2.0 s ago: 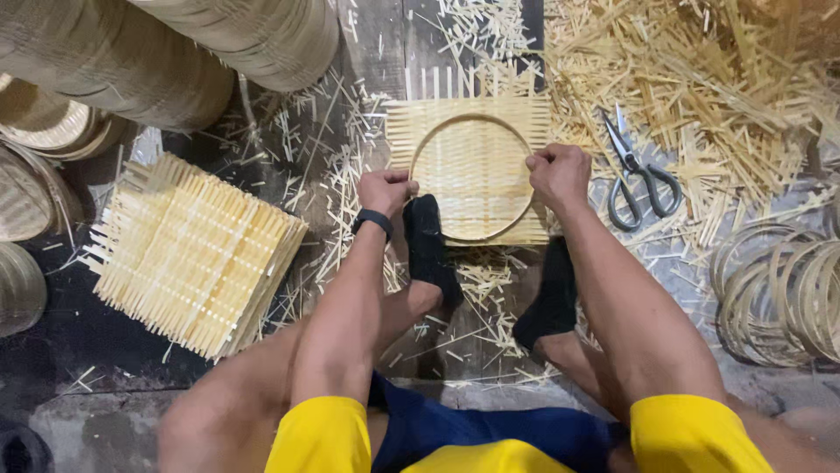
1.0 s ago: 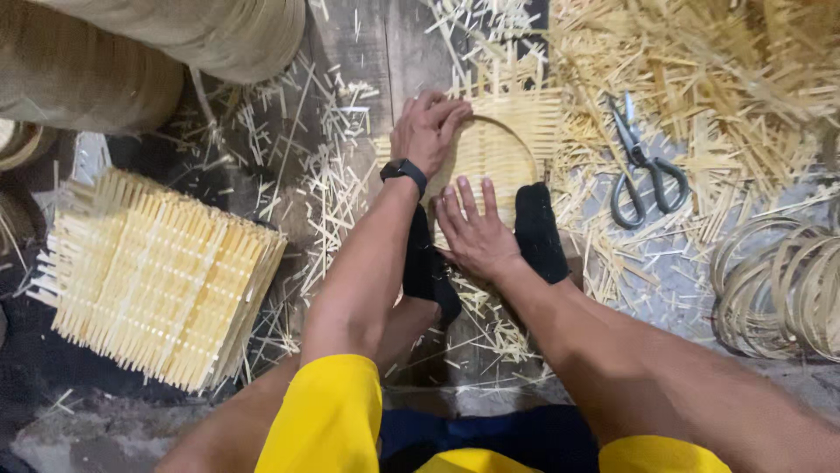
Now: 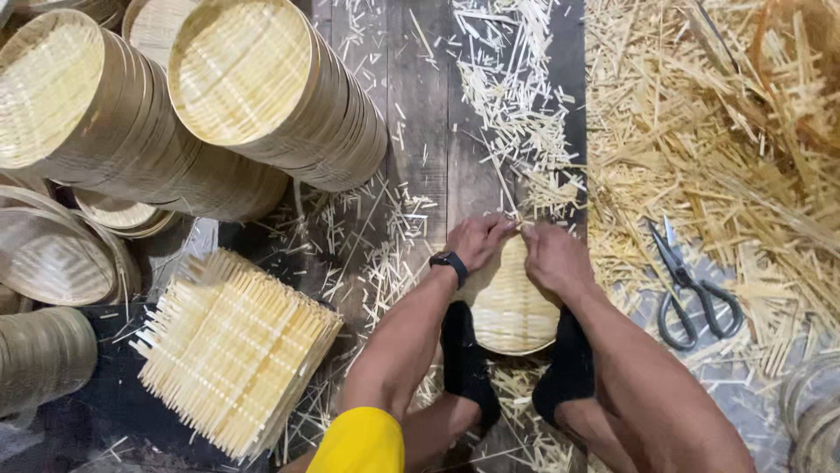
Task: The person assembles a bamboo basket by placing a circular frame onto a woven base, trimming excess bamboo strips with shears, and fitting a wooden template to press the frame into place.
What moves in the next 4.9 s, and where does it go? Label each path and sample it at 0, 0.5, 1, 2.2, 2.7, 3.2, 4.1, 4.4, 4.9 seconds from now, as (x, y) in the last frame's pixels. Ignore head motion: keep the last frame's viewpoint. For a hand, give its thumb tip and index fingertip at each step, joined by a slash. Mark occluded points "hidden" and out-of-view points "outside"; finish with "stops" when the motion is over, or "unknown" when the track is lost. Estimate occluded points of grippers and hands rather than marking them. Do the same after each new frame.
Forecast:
metal shears: (682, 279) (682, 279) (682, 279) (682, 279) (674, 298) (678, 333) (647, 340) (587, 327) (588, 304)
woven bamboo mat: (512, 296) (512, 290) (507, 292) (539, 256) (511, 313) (524, 307) (513, 297) (507, 296) (516, 305)
bamboo hoop: (512, 289) (510, 286) (508, 286) (538, 259) (511, 318) (528, 311) (513, 300) (508, 299) (516, 308)
round wooden template: hidden hidden hidden (530, 313) (510, 321) (534, 312) (517, 301) (512, 301) (519, 308)
left hand: (509, 225)/(506, 230) (509, 216)/(495, 227) (511, 219)/(486, 235) (511, 253)/(496, 251) (521, 357)/(495, 312) (553, 359)/(552, 288) (536, 326)/(514, 279) (536, 327)/(513, 280) (546, 325)/(488, 273)
right hand: (526, 230)/(534, 237) (528, 221)/(531, 236) (532, 221)/(539, 251) (718, 442)/(711, 444) (667, 348)/(701, 332) (653, 374)/(658, 366) (609, 358)/(617, 365) (570, 352)/(584, 372) (598, 327)/(628, 311)

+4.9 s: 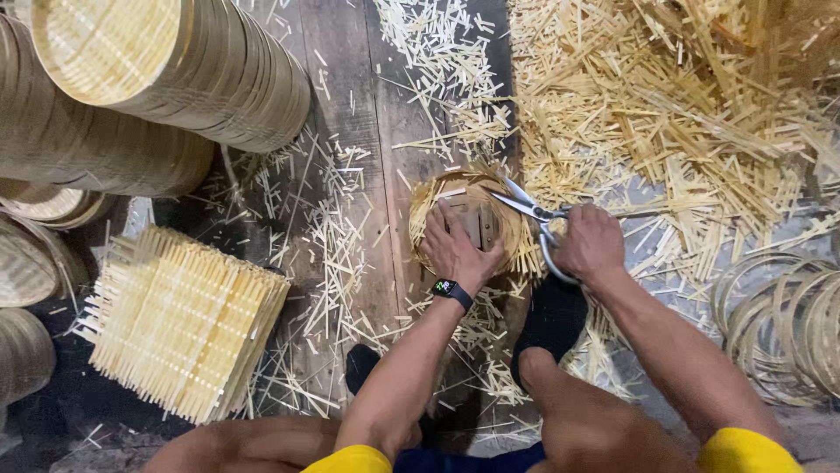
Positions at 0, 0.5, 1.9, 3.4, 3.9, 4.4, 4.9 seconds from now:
metal shears: (541, 218) (564, 211) (557, 210) (552, 216) (543, 212) stops
woven bamboo mat: (469, 226) (476, 228) (480, 233) (472, 235) (472, 234) (479, 239) (477, 241)
round wooden template: (471, 229) (480, 230) (484, 233) (477, 237) (474, 235) (482, 240) (482, 244)
left hand: (500, 241)/(436, 198) (494, 258)/(448, 190) (482, 269)/(477, 197) (485, 266)/(460, 200) (504, 258)/(463, 201) (496, 277)/(488, 205) (481, 286)/(503, 218)
right hand: (553, 239)/(581, 220) (567, 226)/(592, 217) (564, 229)/(587, 211) (556, 224)/(581, 215) (561, 220)/(578, 210) (559, 228)/(581, 208) (563, 218)/(579, 206)

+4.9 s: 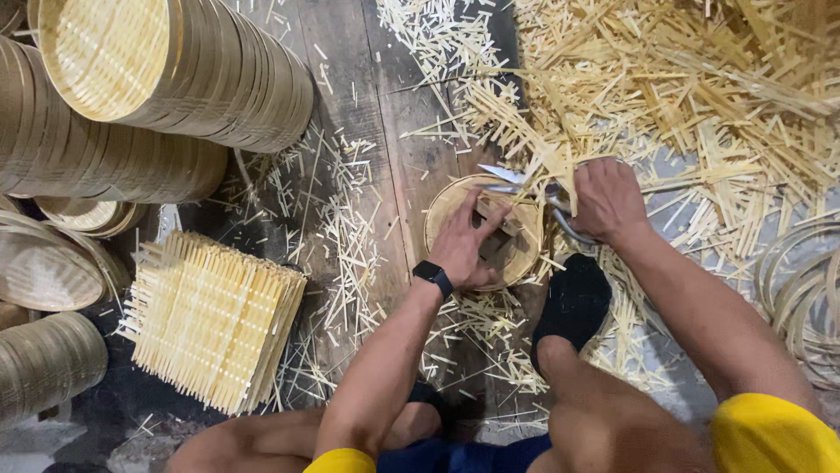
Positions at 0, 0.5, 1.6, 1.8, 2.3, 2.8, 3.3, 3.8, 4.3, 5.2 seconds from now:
metal shears: (549, 192) (655, 158) (647, 172) stops
woven bamboo mat: (483, 231) (479, 229) (500, 207) (513, 207) (519, 201) (472, 207) (462, 199) (499, 173) (461, 196) outside
bamboo hoop: (483, 231) (479, 229) (500, 207) (513, 207) (518, 201) (472, 207) (462, 199) (498, 174) (461, 196) outside
round wooden template: (488, 234) (478, 232) (498, 236) (507, 236) (513, 232) (468, 208) (462, 207) (497, 212) (502, 224) (490, 219)
left hand: (490, 278)/(508, 206) (465, 200)/(447, 172) (448, 239)/(450, 204) (446, 239)/(454, 202) (445, 231)/(452, 190) (448, 250)/(455, 241) (438, 247)/(437, 242) (458, 193)/(460, 180) (417, 182)/(420, 173) (448, 217)/(444, 209)
right hand: (578, 200)/(596, 186) (632, 198)/(682, 180) (534, 225)/(535, 194) (556, 223)/(547, 193) (565, 221)/(558, 201) (511, 241)/(507, 241) (512, 230)/(524, 224) (480, 232)/(521, 193) (498, 238)/(521, 199) (547, 214)/(517, 209)

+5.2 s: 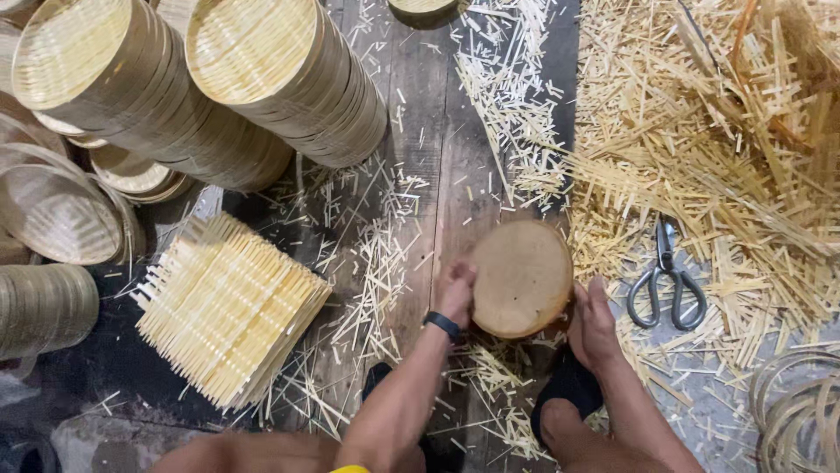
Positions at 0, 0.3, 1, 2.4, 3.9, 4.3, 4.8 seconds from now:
round wooden template: (520, 277) (497, 265) (490, 256) hidden hidden hidden hidden
woven bamboo mat: (230, 310) (230, 310) (282, 233) (502, 259) stops
bamboo hoop: hidden hidden hidden hidden (540, 390) (518, 354) (499, 313)
bunch of bamboo hoops: (801, 414) (801, 414) (801, 414) outside (799, 395) stops
left hand: (476, 268)/(472, 260) (364, 273)/(345, 231) (316, 262)/(323, 255) (416, 264)/(401, 252) (482, 249)/(501, 312) (456, 241)/(469, 272) (449, 229)/(448, 252)
right hand: (581, 284)/(548, 274) (545, 287)/(538, 279) (567, 280)/(551, 284) outside (499, 320)/(501, 304) (502, 278)/(518, 266) (571, 254)/(566, 284)

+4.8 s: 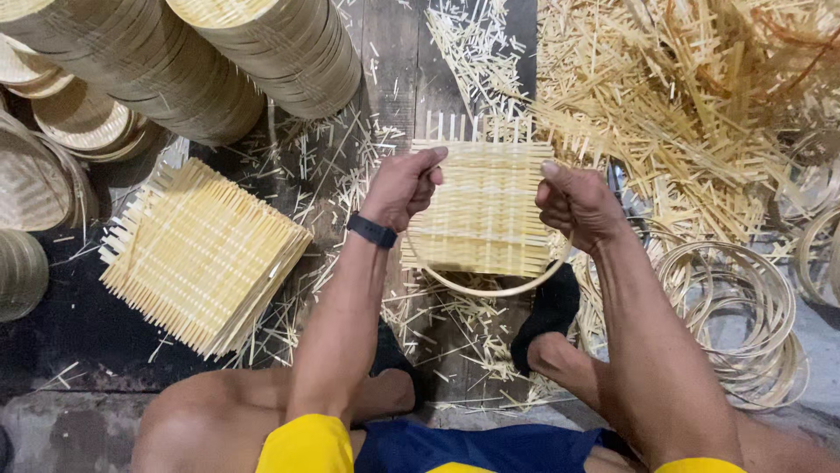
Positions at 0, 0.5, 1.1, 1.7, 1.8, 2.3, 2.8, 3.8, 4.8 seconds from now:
woven bamboo mat: (479, 205) (479, 205) (479, 205) (479, 205) (479, 205) (479, 205) (479, 205) (489, 183) (473, 183)
bamboo hoop: (486, 230) (479, 199) (476, 184) (468, 199) (467, 199) (473, 203) (470, 202) (484, 196) (472, 185)
left hand: (436, 152)/(435, 176) (393, 162)/(408, 176) (408, 175)/(408, 171) (413, 197)/(407, 198) (413, 195)/(406, 198) (417, 198)/(409, 197) (416, 197)/(409, 195) (481, 146)/(480, 147) (486, 156)/(477, 141)
right hand: (550, 166)/(544, 199) (562, 160)/(533, 177) (536, 182)/(538, 175) (522, 196)/(527, 191) (523, 197)/(528, 193) (526, 200)/(531, 195) (526, 198)/(532, 195) (450, 244)/(450, 213) (575, 149)/(589, 162)

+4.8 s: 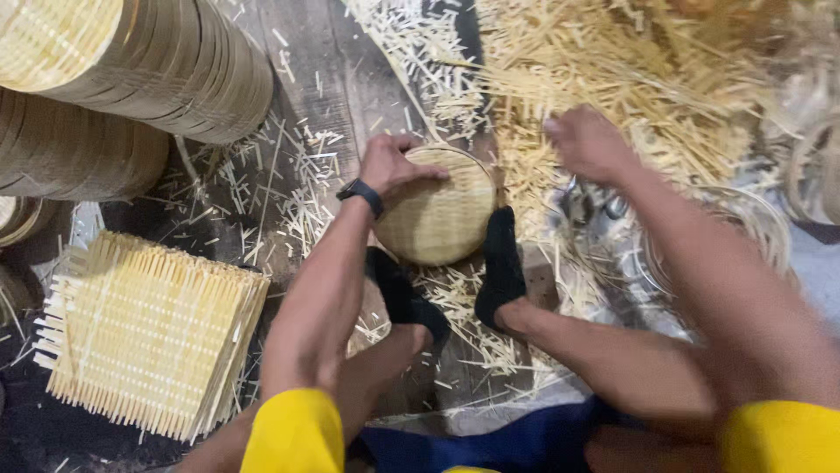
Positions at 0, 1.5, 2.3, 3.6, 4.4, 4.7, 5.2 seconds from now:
metal shears: (581, 197) (602, 217) (552, 228) (543, 186) (535, 186) (542, 185) (538, 202)
woven bamboo mat: (436, 205) (458, 210) (453, 216) (472, 216) stops
bamboo hoop: (436, 205) (451, 209) (448, 217) (467, 215) stops
left hand: (444, 170)/(430, 150) (473, 238)/(468, 198) (480, 234)/(429, 182) (503, 224)/(443, 176) (508, 224)/(461, 178) (504, 239)/(472, 179) (501, 245)/(437, 201)
right hand: (545, 137)/(564, 142) (576, 243)/(588, 247) (537, 247)/(557, 250) (546, 207)/(575, 189) (543, 203)/(571, 195) (550, 204)/(576, 194) (547, 223)/(576, 208)

